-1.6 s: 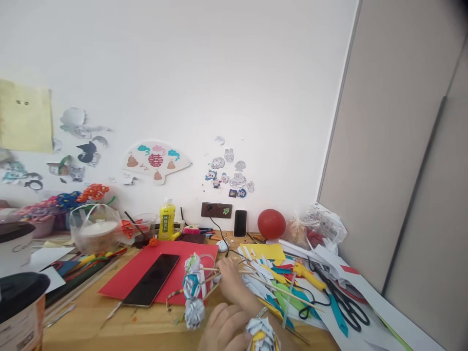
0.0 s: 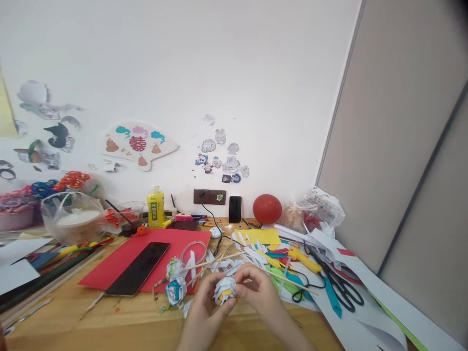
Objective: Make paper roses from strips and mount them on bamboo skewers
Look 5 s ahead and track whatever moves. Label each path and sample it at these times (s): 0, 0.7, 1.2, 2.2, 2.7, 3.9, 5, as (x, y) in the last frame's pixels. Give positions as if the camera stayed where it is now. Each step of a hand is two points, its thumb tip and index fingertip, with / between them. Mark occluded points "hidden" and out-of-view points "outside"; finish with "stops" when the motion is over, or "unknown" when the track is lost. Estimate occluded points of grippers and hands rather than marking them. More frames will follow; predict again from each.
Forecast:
left hand: (232, 296)/(224, 279) (234, 303)/(225, 282) (234, 303)/(226, 283) (231, 294)/(227, 273) (232, 297)/(230, 275) (233, 300)/(233, 278) (232, 314)/(236, 280)
right hand: (233, 286)/(236, 285) (240, 281)/(241, 288) (241, 281)/(240, 290) (240, 279)/(240, 292) (245, 282)/(242, 294) (239, 281)/(243, 287) (240, 283)/(241, 288)

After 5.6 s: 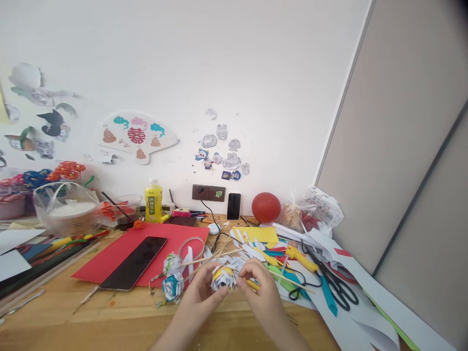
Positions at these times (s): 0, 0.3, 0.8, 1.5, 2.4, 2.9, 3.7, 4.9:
left hand: (228, 284)/(224, 267) (227, 284)/(222, 269) (228, 291)/(226, 274) (227, 291)/(226, 275) (227, 292)/(227, 275) (228, 296)/(228, 277) (225, 293)/(224, 276) (225, 295)/(228, 276)

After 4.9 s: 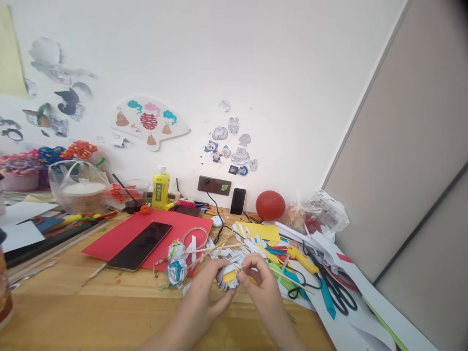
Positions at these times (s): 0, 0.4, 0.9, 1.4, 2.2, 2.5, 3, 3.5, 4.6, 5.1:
left hand: (228, 285)/(232, 267) (229, 292)/(238, 268) (227, 292)/(236, 268) (228, 289)/(234, 264) (227, 288)/(233, 268) (227, 289)/(232, 267) (227, 290)/(235, 272) (228, 291)/(238, 275) (230, 289)/(234, 266) (230, 290)/(235, 267)
right hand: (241, 273)/(244, 272) (241, 275)/(241, 280) (245, 279)/(236, 282) (243, 277)/(238, 282) (244, 273)/(237, 277) (244, 274)/(238, 278) (244, 277)/(236, 279) (241, 275)/(244, 275) (242, 278)/(236, 281) (243, 278)/(237, 281)

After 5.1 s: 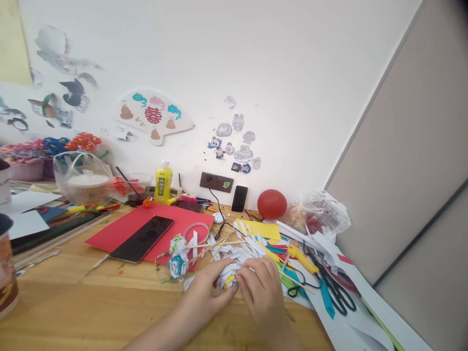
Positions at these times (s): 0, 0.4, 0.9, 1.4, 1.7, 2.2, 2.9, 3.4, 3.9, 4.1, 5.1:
white and yellow paper rose: (229, 277) (231, 278) (229, 273) (229, 276) (231, 278) (231, 271) (232, 272) (234, 271) (232, 273) (233, 272) (233, 261)
left hand: (231, 286)/(236, 264) (233, 288)/(239, 265) (236, 284)/(236, 260) (231, 286)/(234, 262) (233, 289)/(237, 264) (237, 283)/(234, 257) (243, 287)/(241, 260) (239, 279)/(244, 261) (238, 276)/(241, 256) (237, 274)/(239, 255) (224, 282)/(229, 253)
right hand: (244, 274)/(239, 277) (241, 271)/(242, 274) (245, 272)/(244, 274) (244, 274)/(237, 277) (240, 274)/(243, 276) (244, 275)/(246, 275) (241, 280)/(246, 271) (242, 278)/(246, 268) (240, 277)/(245, 268) (240, 278)/(245, 268) (235, 278)/(235, 255)

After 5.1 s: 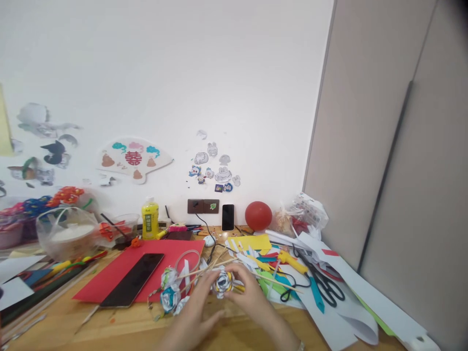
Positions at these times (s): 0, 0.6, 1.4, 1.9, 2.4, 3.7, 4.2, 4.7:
white and yellow paper rose: (224, 282) (221, 311) (218, 308) (218, 313) (221, 322) (214, 312) stops
white and green paper rose: (169, 278) (172, 282) (175, 288) (173, 288) (171, 295) (170, 300) (167, 301) (164, 301)
left hand: (217, 305)/(219, 274) (189, 269)/(191, 261) (173, 275)/(170, 280) (164, 269)/(164, 273) (174, 279)/(175, 282) (167, 288)/(165, 283) (187, 274)/(189, 277) (208, 295)/(206, 301)
right hand: (227, 297)/(224, 274) (242, 280)/(239, 276) (222, 322)/(210, 295) (226, 329)/(217, 298) (228, 339)/(214, 315) (227, 324)/(222, 313) unknown

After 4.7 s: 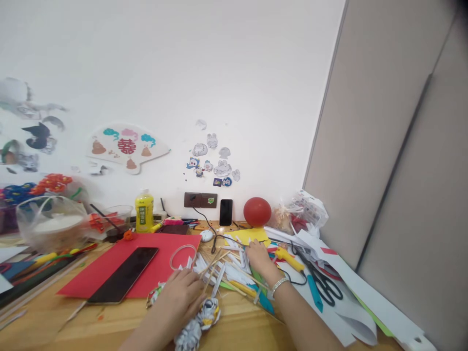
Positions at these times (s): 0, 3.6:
right hand: (243, 254)/(244, 248) (328, 280)/(323, 264)

